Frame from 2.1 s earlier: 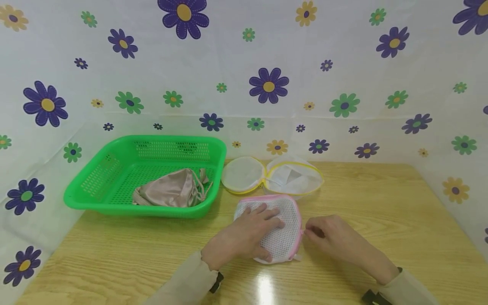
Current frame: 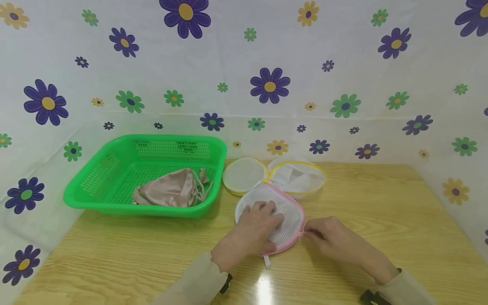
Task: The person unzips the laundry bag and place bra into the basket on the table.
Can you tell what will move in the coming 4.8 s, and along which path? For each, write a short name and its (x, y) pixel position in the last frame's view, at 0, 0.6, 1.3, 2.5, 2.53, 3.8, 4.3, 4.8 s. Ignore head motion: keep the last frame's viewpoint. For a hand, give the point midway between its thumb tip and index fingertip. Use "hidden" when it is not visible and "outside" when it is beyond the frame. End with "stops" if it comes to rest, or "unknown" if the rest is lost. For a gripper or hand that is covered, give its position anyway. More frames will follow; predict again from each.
left hand: (266, 232) (263, 233) (261, 234) (270, 221) (270, 220) (269, 223) (267, 223) (265, 226)
right hand: (293, 231) (293, 229) (294, 228) (284, 239) (284, 240) (279, 240) (281, 237) (280, 235)

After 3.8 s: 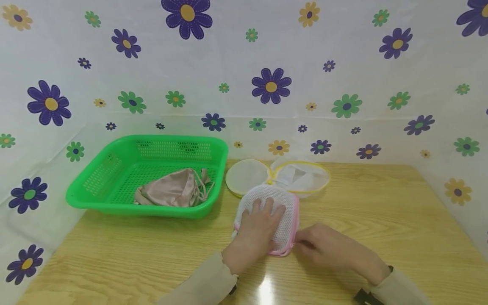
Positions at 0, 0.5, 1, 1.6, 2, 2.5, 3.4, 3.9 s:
white mesh laundry bag with pink zipper: (268, 219) (270, 220) (271, 220) (271, 221) (274, 212) (277, 216) stops
right hand: (280, 240) (282, 237) (282, 235) (282, 235) (289, 226) (290, 216) stops

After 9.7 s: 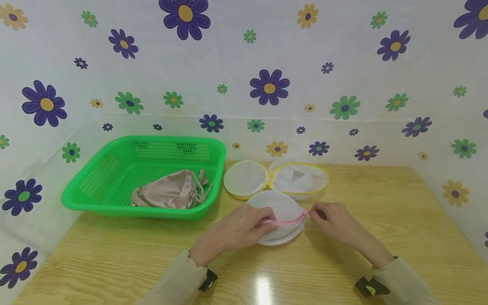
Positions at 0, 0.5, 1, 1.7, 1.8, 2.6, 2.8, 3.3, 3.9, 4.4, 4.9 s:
white mesh laundry bag with pink zipper: (277, 218) (276, 218) (276, 219) (275, 218) (275, 218) (274, 227) (276, 228) (281, 232) (283, 236) (319, 232) (367, 201)
dusty pink satin bra: hidden hidden hidden hidden hidden (281, 234) (281, 234) (290, 238) (293, 236) (333, 231) (372, 206)
left hand: (266, 223) (265, 224) (265, 224) (265, 226) (265, 226) (260, 205) (258, 200) (256, 201) (242, 205) (252, 215) (225, 225)
right hand: (301, 213) (302, 211) (301, 211) (299, 212) (299, 213) (293, 212) (289, 222) (276, 234) (285, 237) (331, 232) (368, 207)

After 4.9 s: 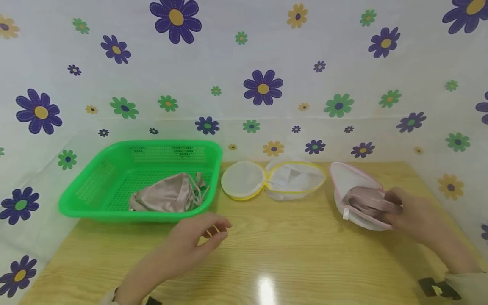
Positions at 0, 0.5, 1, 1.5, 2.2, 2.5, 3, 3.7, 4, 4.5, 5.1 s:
white mesh laundry bag with pink zipper: (360, 198) (364, 188) (359, 177) stops
dusty pink satin bra: (369, 202) (376, 191) (386, 178) (395, 164) (377, 152) (359, 151) (330, 152) (297, 154) (286, 151) (274, 151) (259, 151)
left hand: (222, 227) (162, 223) (158, 215) stops
right hand: (365, 204) (376, 193) (389, 179) (396, 170) (381, 160) (363, 158) (335, 160) (304, 159) (294, 156) (282, 154) (270, 154)

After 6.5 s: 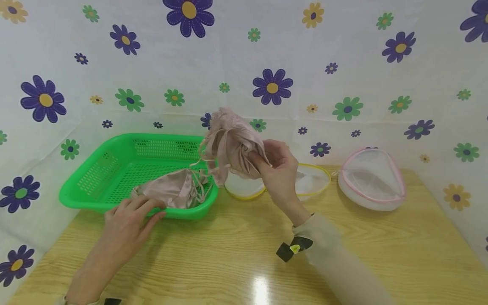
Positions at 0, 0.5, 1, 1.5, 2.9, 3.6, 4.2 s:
dusty pink satin bra: (235, 146) (223, 148) (213, 150) (205, 155) (178, 179) (172, 185) (169, 182)
right hand: (246, 149) (233, 151) (223, 152) (214, 155) (193, 174) (185, 184) (186, 192)

